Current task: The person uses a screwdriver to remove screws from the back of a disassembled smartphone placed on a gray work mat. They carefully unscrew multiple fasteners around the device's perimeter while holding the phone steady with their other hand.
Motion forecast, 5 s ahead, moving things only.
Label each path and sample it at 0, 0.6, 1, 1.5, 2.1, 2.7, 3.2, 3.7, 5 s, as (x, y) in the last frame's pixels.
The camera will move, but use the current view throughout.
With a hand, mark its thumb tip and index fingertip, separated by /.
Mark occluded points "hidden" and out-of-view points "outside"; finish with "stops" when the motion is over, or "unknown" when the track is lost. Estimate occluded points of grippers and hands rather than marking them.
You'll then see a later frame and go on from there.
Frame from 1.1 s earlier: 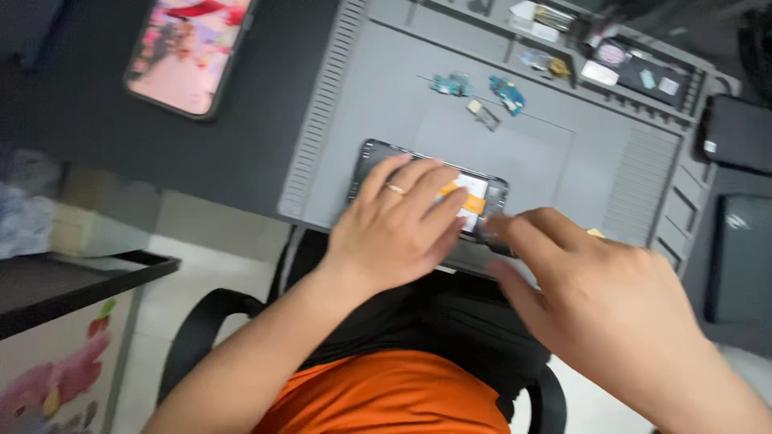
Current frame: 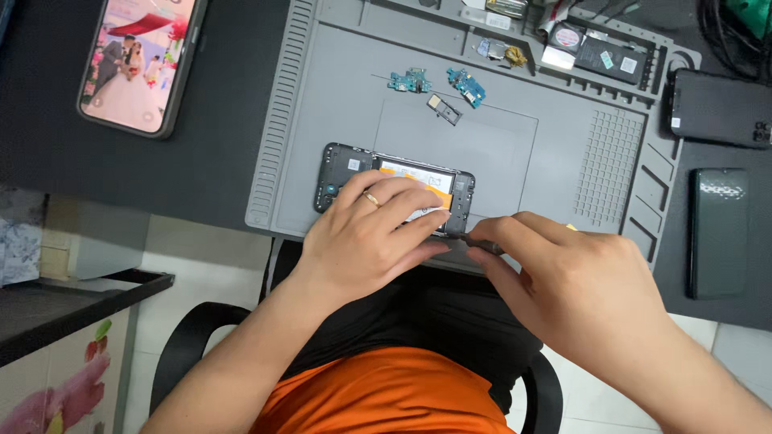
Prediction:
silver precision screwdriver: (485, 245) (480, 245) (502, 224) (504, 219) (485, 222) (490, 215) (501, 221) (509, 208) (591, 199)
left hand: (449, 236)/(439, 218) (448, 238)/(439, 216) (449, 236)/(437, 216) (450, 236)/(444, 217) (451, 239)/(447, 217) (444, 241)/(443, 219) (448, 229)/(441, 203) (448, 225)/(441, 202) (423, 225)/(434, 155)
right hand: (480, 252)/(484, 241) (476, 251)/(482, 239) (496, 231)/(504, 223) (487, 218)/(515, 224) (475, 228)/(476, 192) (482, 234)/(488, 192) (493, 230)/(499, 217) (502, 217)/(506, 208) (587, 195)/(593, 193)

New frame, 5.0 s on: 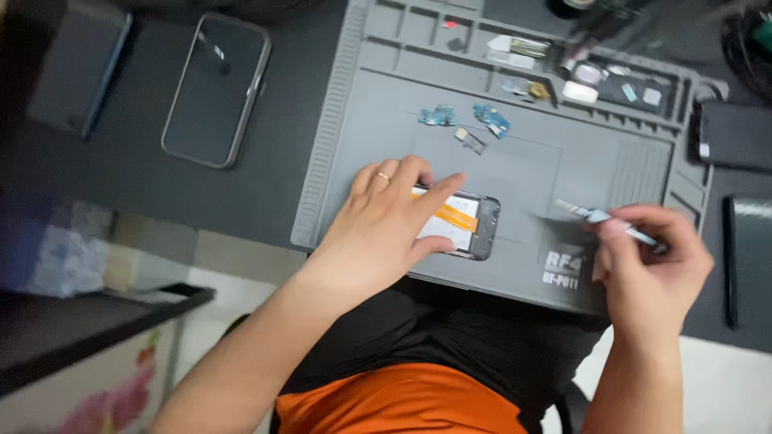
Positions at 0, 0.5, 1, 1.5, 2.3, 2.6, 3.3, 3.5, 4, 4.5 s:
opened smartphone with exposed battery and orange flex cable: (428, 216) (428, 222) (483, 154) (481, 147) (469, 196) (461, 251) (383, 232) (362, 234) (326, 203) (336, 203)
silver precision screwdriver: (613, 224) (610, 227) (632, 230) (627, 229) (621, 227) (620, 228) (611, 228) (607, 232) (532, 226) (456, 204)
left hand: (448, 245)/(458, 181) (449, 242)/(447, 213) (483, 162)/(502, 156) (483, 152)/(497, 148) (492, 205)/(500, 164) (484, 261)/(501, 221) (405, 233)/(414, 216) (386, 238)/(396, 226) (350, 197)/(357, 172) (349, 197)/(360, 170)
right hand: (609, 220)/(615, 218) (601, 219)/(609, 209) (633, 224)/(633, 215) (628, 223)/(630, 216) (622, 222)/(624, 215) (623, 220)/(624, 214) (610, 219)/(614, 221) (598, 220)/(602, 222) (505, 211)/(509, 228) (441, 218)/(445, 212)

